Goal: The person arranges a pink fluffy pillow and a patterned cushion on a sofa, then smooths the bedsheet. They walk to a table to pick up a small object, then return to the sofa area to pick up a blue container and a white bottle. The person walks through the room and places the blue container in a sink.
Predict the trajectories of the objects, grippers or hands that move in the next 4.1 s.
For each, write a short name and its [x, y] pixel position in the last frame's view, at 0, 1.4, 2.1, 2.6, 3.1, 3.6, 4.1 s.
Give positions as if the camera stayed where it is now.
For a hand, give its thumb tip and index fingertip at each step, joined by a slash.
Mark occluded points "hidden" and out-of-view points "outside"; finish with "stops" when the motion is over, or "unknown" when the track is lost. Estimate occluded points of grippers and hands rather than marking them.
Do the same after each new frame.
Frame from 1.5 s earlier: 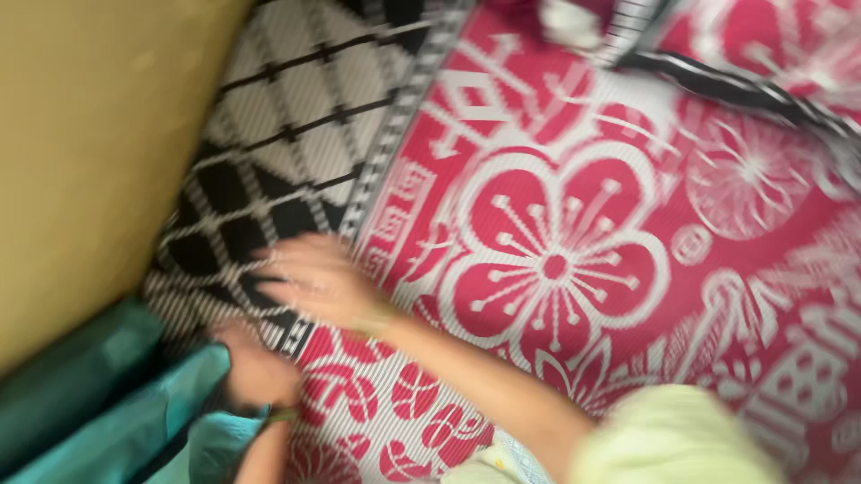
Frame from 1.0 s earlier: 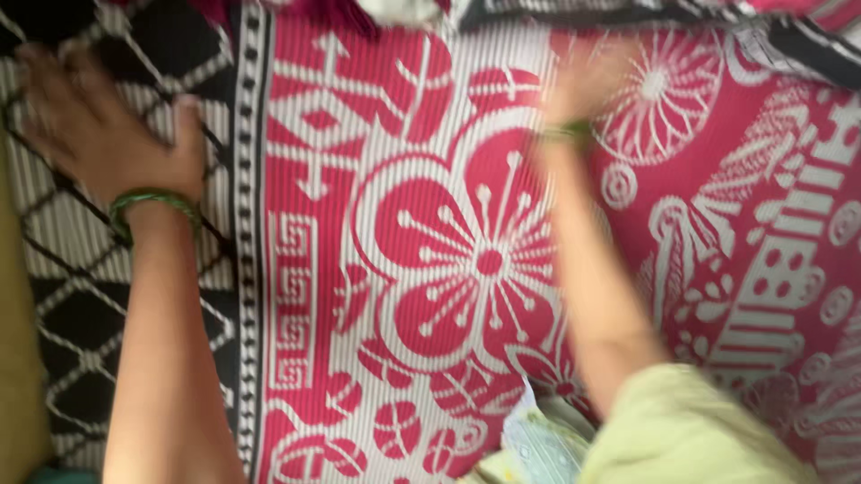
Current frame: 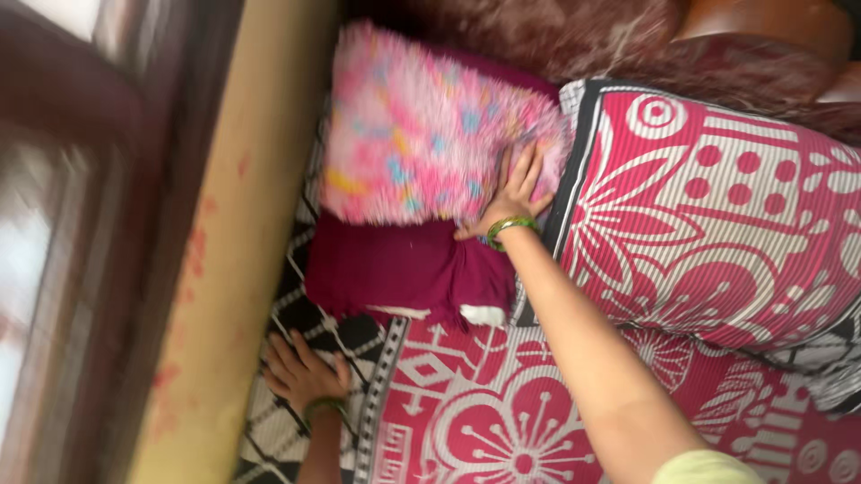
pink fluffy pillow stacked with maroon pillow: [430, 151] [445, 154] outside [438, 468] [422, 433] [437, 154] [458, 154]
pink and black patterned pillow: [727, 215] [727, 215] [727, 215] [727, 215] [727, 215] [727, 215] [702, 230]
left hand: [337, 350]/[290, 330] [403, 202]/[385, 190] outside/[378, 480] [336, 456]/[353, 430] [313, 449]/[324, 397] [338, 236]/[338, 236] [544, 263]/[498, 260]
right hand: [456, 239]/[518, 145] [493, 231]/[530, 159] outside [504, 425]/[487, 400] [534, 364]/[537, 327] [549, 146]/[563, 126] [841, 303]/outside

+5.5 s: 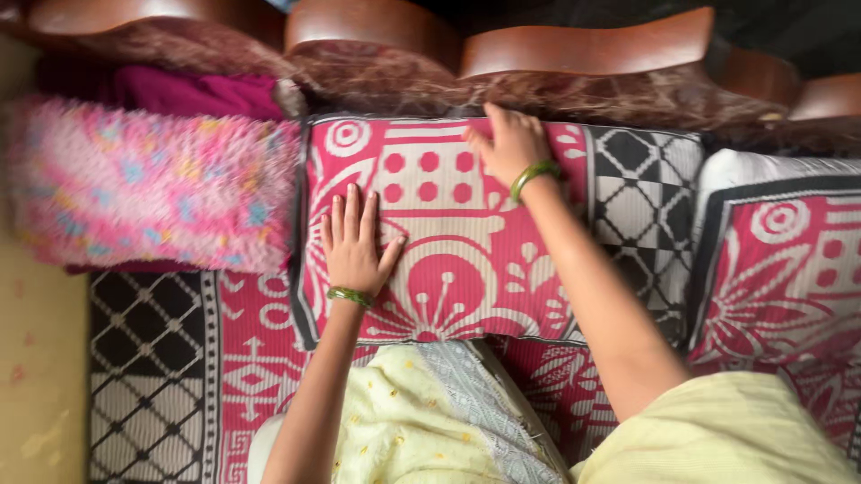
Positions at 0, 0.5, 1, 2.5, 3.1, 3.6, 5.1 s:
pink and black patterned pillow: [498, 229] [533, 330] [534, 273] [494, 256] stops
pink and black patterned pillow: [787, 262] [787, 262] [787, 262] [787, 262] [787, 262] [839, 273] outside
left hand: [403, 237]/[369, 193] [324, 315]/[297, 280] [295, 249]/[298, 255] [281, 399]/[278, 407] [558, 354]/[557, 343] [643, 292]/[633, 289] outside
right hand: [468, 128]/[490, 106] [537, 413]/[559, 392] [582, 226]/[574, 233] [567, 320]/[605, 295] [604, 371]/[598, 365] [641, 341]/[666, 348] outside

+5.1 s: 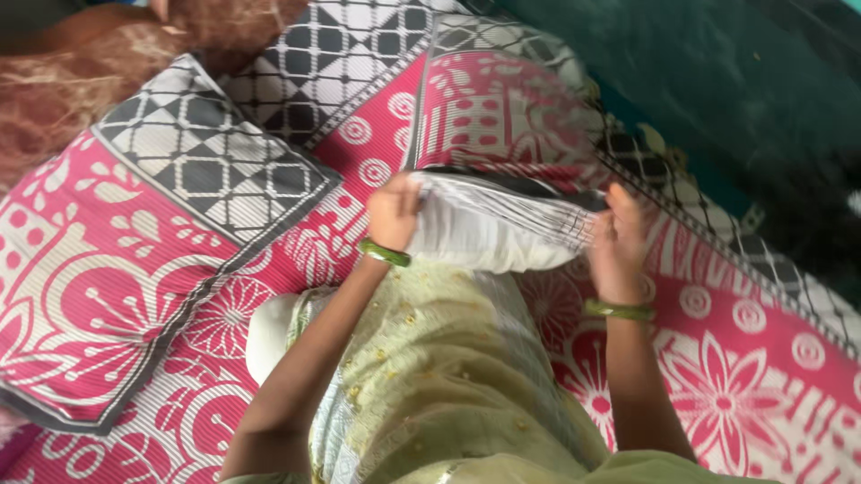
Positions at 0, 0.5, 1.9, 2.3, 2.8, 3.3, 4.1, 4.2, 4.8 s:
pink and black patterned pillow: [504, 148] [524, 213] [484, 53] [478, 93] [457, 88] outside [373, 84] [365, 75] [340, 48]
left hand: [420, 192]/[426, 198] [448, 338]/[428, 324] outside outside [340, 174]/[298, 130] [262, 218]/[260, 205] [291, 121]/[285, 128] [259, 128]/[257, 139] [311, 58]/[268, 25]
right hand: [592, 221]/[615, 190] [660, 241]/[673, 233] outside [471, 149]/outside [493, 52]/outside outside [431, 78]/[425, 97] [412, 60]/[407, 77] [500, 152]/[496, 164]

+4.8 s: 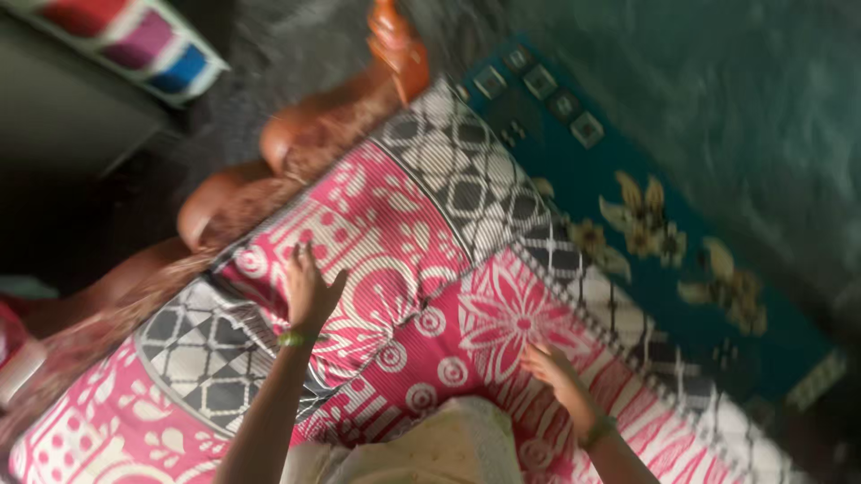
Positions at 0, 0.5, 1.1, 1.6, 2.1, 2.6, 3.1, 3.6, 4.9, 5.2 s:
pink floral bedsheet with black border: [518, 343] [518, 343] [518, 343] [518, 343] [518, 343] [518, 343] [518, 343] [518, 343] [556, 382] [563, 353]
left hand: [344, 271]/[307, 242] [257, 208]/[209, 190] [268, 224]/[253, 202] [253, 207]/[241, 196] [249, 197]/[233, 177] [275, 211]/[236, 215] [505, 370]/[500, 369] [687, 372]/[680, 362] [649, 317]/[648, 316] [607, 278]/[606, 278]
right hand: [528, 342]/[524, 341] [415, 188]/[415, 171] [317, 158]/[312, 151] [351, 147]/[331, 133] [327, 157]/[310, 136] [323, 154]/[308, 139] unknown

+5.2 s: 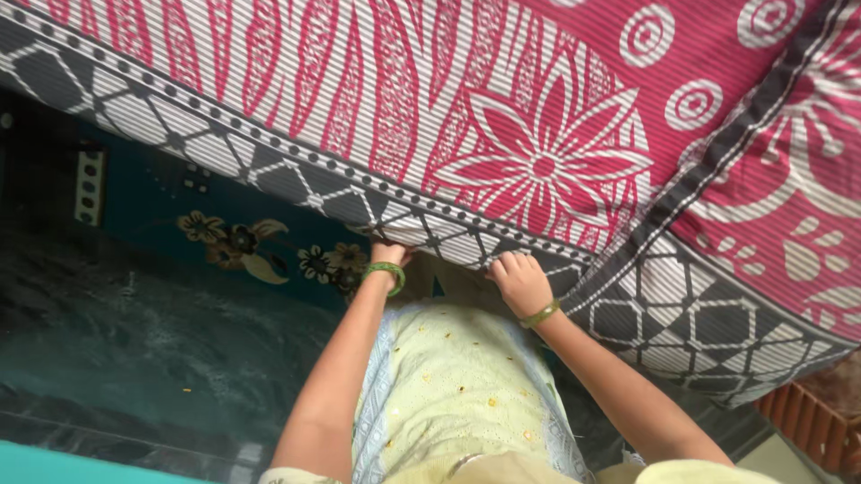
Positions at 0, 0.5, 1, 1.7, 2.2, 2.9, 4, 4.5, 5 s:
pink floral bedsheet with black border: [417, 114] [421, 79] [452, 6] outside outside outside outside outside outside
left hand: [411, 233]/[408, 230] [394, 239]/[397, 235] [300, 248]/[306, 245] [6, 93]/[20, 96] outside outside outside outside outside
right hand: [486, 276]/[495, 266] [502, 243]/[509, 236] [402, 69]/[411, 12] [239, 149]/[189, 115] outside outside outside outside unknown

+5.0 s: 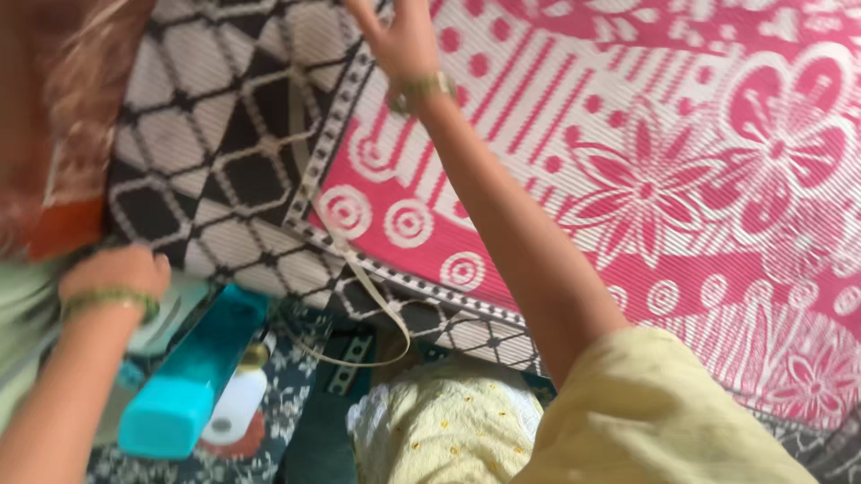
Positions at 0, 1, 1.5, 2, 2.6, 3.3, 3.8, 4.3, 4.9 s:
pink floral bedsheet with black border: [632, 161] [652, 99] stops
left hand: [156, 259]/[149, 266] [506, 376]/[534, 372] [592, 359]/[629, 337] [567, 384]/[594, 367] [586, 386]/[598, 354] outside/[607, 480] outside outside outside

